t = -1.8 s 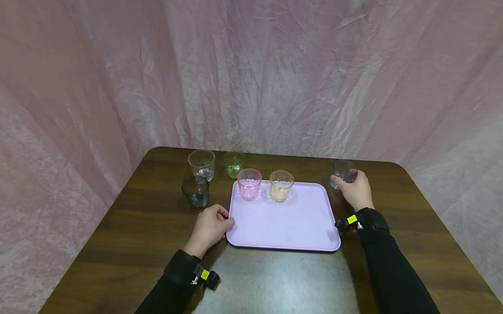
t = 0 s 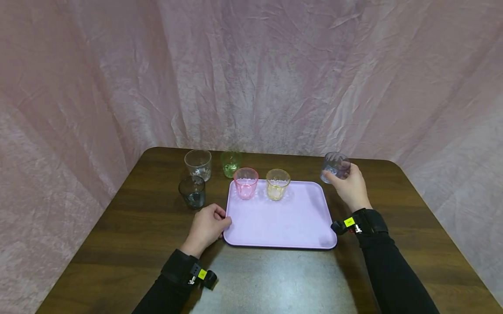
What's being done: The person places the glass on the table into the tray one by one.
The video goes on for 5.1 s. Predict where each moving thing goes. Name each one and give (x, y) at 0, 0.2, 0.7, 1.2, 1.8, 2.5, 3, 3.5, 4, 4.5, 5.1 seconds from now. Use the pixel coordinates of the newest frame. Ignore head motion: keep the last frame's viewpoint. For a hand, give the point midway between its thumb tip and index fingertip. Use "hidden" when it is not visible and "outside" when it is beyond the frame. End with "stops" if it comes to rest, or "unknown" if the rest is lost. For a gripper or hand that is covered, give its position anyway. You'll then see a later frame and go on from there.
blue glass: (333, 167) (332, 167) (327, 170) (322, 173) (316, 179) (310, 184) stops
right hand: (332, 167) (330, 168) (324, 171) (318, 174) (312, 179) (306, 186) (305, 187) (305, 187) (308, 190) (316, 193) (327, 206)

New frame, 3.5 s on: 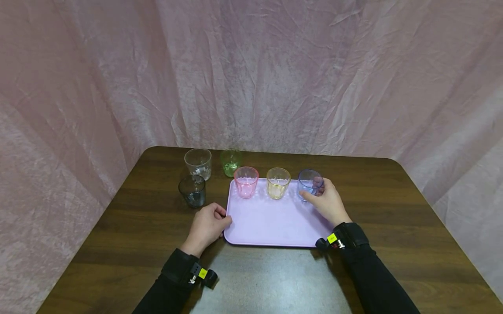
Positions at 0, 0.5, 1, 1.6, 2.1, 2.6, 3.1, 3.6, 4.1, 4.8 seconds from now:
left hand: (225, 217) (225, 217) (225, 217) (225, 217) (221, 205) (195, 178) (189, 183) (193, 187) (193, 190) (197, 187)
right hand: (305, 186) (309, 189) (317, 192) (327, 205) (330, 218) (330, 223) stops

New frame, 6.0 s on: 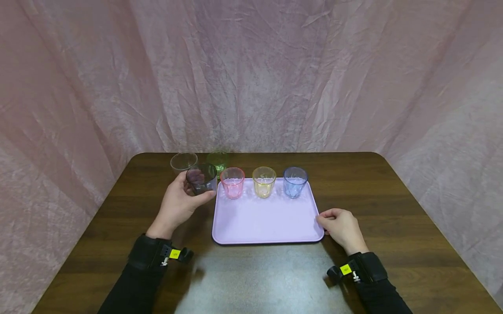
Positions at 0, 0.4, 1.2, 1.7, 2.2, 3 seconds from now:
dark gray glass: (202, 180) (212, 180) (231, 184) (240, 185) (253, 188) (273, 193)
left hand: (205, 183) (214, 183) (232, 187) (242, 189) (255, 192) (273, 197)

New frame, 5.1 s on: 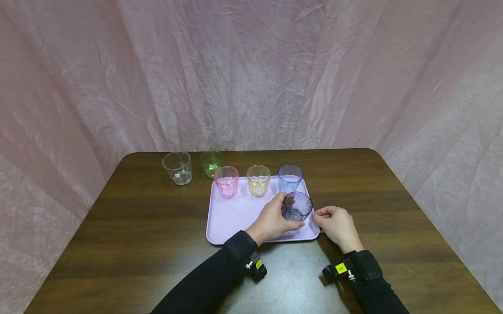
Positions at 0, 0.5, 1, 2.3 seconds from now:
left hand: (295, 211) (295, 210) (293, 207) (280, 198)

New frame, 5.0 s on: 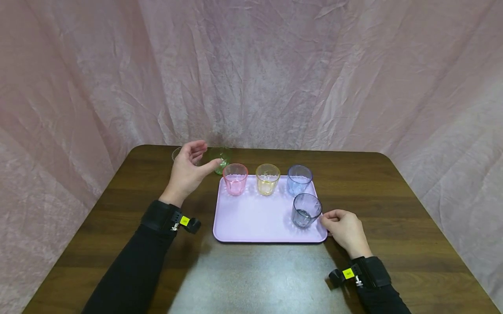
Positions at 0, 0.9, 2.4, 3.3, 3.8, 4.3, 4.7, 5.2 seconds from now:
clear colorless glass: (176, 155) (176, 155) (189, 162) (185, 160) (185, 157) (191, 154) (200, 152) (210, 153)
left hand: (210, 152) (184, 141) (186, 160) (183, 158) (183, 154) (188, 150) (196, 149) (207, 150)

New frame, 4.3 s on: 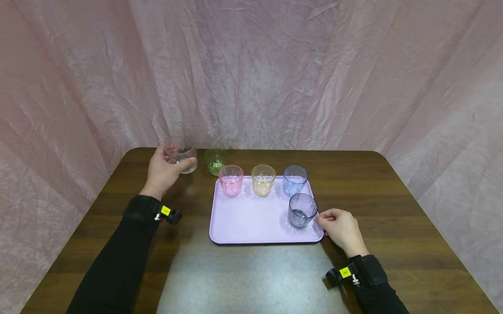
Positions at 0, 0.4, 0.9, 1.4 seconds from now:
clear colorless glass: (182, 155) (191, 153) (200, 154) (214, 157)
left hand: (183, 152) (191, 151) (202, 151) (215, 156)

